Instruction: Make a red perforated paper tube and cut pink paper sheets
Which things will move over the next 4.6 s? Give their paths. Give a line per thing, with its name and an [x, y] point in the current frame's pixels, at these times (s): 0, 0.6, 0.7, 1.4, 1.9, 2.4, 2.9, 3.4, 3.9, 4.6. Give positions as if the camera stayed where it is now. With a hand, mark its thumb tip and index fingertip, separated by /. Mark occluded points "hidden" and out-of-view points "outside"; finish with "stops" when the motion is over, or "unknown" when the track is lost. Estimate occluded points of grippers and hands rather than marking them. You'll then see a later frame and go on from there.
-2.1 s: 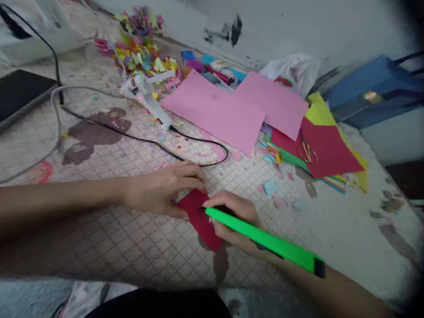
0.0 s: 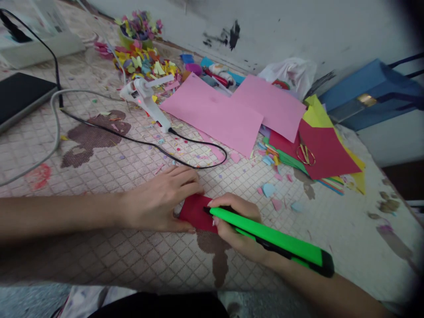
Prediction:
small red perforated paper: [203, 215] [203, 214] [205, 212] [204, 206] [205, 204] [204, 204] [204, 203] [200, 206] stops
green utility knife: [266, 237] [267, 241] [276, 243] [272, 232] [267, 231] [264, 230] [270, 225] [271, 226] [266, 231] [263, 232]
left hand: [195, 228]/[203, 199] [196, 227]/[203, 199] [197, 233]/[202, 198] [193, 217]/[204, 195] [194, 218]/[205, 192] [194, 218]/[204, 193] [195, 215]/[203, 194] [190, 205]/[203, 190] [184, 220]/[213, 196] [185, 219]/[211, 198]
right hand: [219, 217]/[209, 211] [218, 218]/[210, 213] [221, 216]/[214, 210] [222, 210]/[214, 204] [219, 210]/[213, 203] [218, 211]/[210, 202] [221, 207]/[215, 200] [222, 209]/[217, 201] [217, 213]/[210, 206] [216, 213]/[207, 207]

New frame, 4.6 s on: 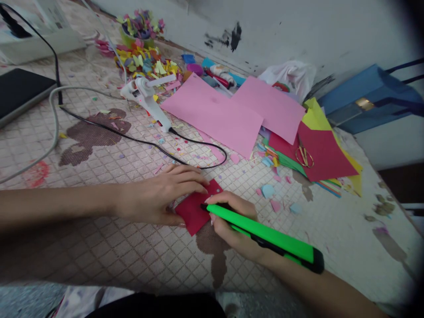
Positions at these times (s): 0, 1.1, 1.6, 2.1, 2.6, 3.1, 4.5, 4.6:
small red perforated paper: [199, 208] [208, 208] [208, 210] [209, 210] [204, 231] [204, 232] [200, 206] [200, 206]
green utility knife: [262, 233] [283, 220] [291, 208] [297, 203] [262, 196] [265, 193] [277, 226] [277, 228]
left hand: [185, 219]/[211, 199] [184, 209]/[209, 191] [189, 217]/[214, 184] [190, 218]/[215, 188] [190, 220]/[214, 189] [188, 229]/[217, 194] [192, 208]/[211, 191] [192, 208]/[211, 191]
right hand: [215, 213]/[207, 208] [233, 197]/[230, 189] [236, 193]/[233, 187] [242, 191]/[241, 184] [229, 198]/[227, 190] [235, 193]/[232, 187] [225, 210]/[218, 206] [224, 212]/[218, 207]

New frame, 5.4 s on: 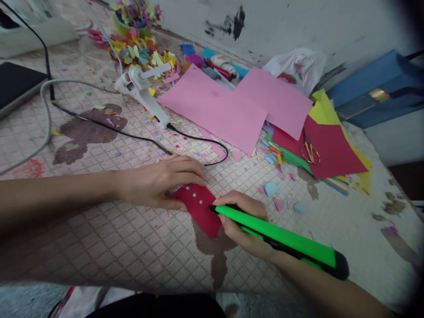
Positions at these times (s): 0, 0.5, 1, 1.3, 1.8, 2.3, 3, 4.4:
green utility knife: [277, 236] [285, 240] [281, 235] [279, 236] [281, 238] [281, 236] [276, 238] [269, 231]
left hand: [191, 208]/[211, 190] [190, 214]/[206, 188] [192, 223]/[201, 193] [191, 223]/[200, 193] [189, 216]/[201, 195] [193, 218]/[200, 194] [192, 221]/[201, 195] [196, 205]/[201, 192]
right hand: [223, 213]/[216, 208] [228, 213]/[221, 208] [227, 211]/[220, 204] [226, 210]/[219, 204] [227, 210]/[220, 204] [228, 211]/[220, 204] [223, 212]/[216, 206] [221, 208]/[214, 199]

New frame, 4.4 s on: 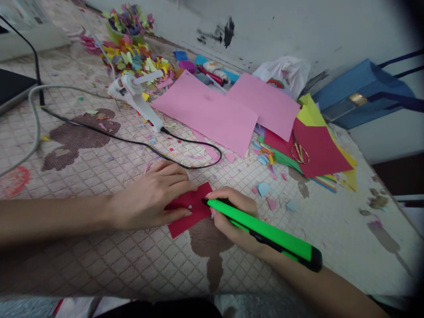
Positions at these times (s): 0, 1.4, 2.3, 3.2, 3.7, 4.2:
green utility knife: [262, 230] [270, 205] [268, 208] [250, 212] [253, 219] [248, 229]
left hand: [191, 208]/[196, 194] [193, 236]/[195, 211] [189, 209]/[199, 188] [190, 211]/[200, 189] [187, 201]/[198, 188] [189, 204]/[203, 196]
right hand: [216, 209]/[208, 201] [226, 189]/[223, 185] [232, 185]/[226, 168] [219, 193]/[230, 174] [217, 202]/[229, 178] [213, 209]/[225, 185]

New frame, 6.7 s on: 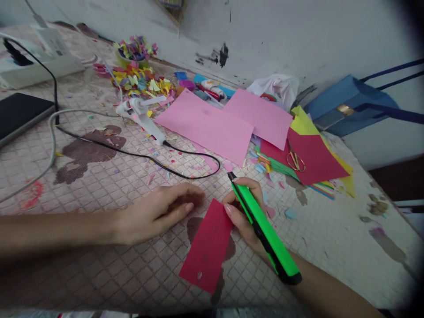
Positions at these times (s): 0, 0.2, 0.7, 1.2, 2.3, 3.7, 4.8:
small red perforated paper: [208, 246] [199, 226] [193, 217] stops
green utility knife: [262, 228] [254, 226] [248, 231] [267, 206] [265, 221] [266, 225] [264, 228]
left hand: [192, 205]/[207, 197] [191, 201]/[204, 186] [192, 205]/[197, 205] [187, 215]/[197, 199] [187, 231]/[203, 203] [186, 225]/[204, 205] [188, 224]/[204, 204]
right hand: [227, 203]/[236, 187] [224, 201]/[235, 184] [222, 203]/[228, 187] [258, 189]/[233, 179] [223, 213]/[216, 205] [223, 218]/[213, 210] [224, 218]/[212, 212]

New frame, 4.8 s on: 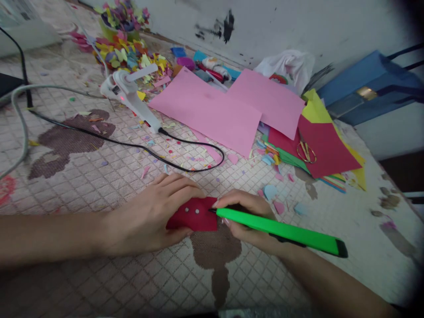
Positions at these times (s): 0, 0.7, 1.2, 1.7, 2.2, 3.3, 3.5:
green utility knife: [278, 230] [280, 226] [280, 229] [278, 230] [277, 233] [281, 238] [281, 242]

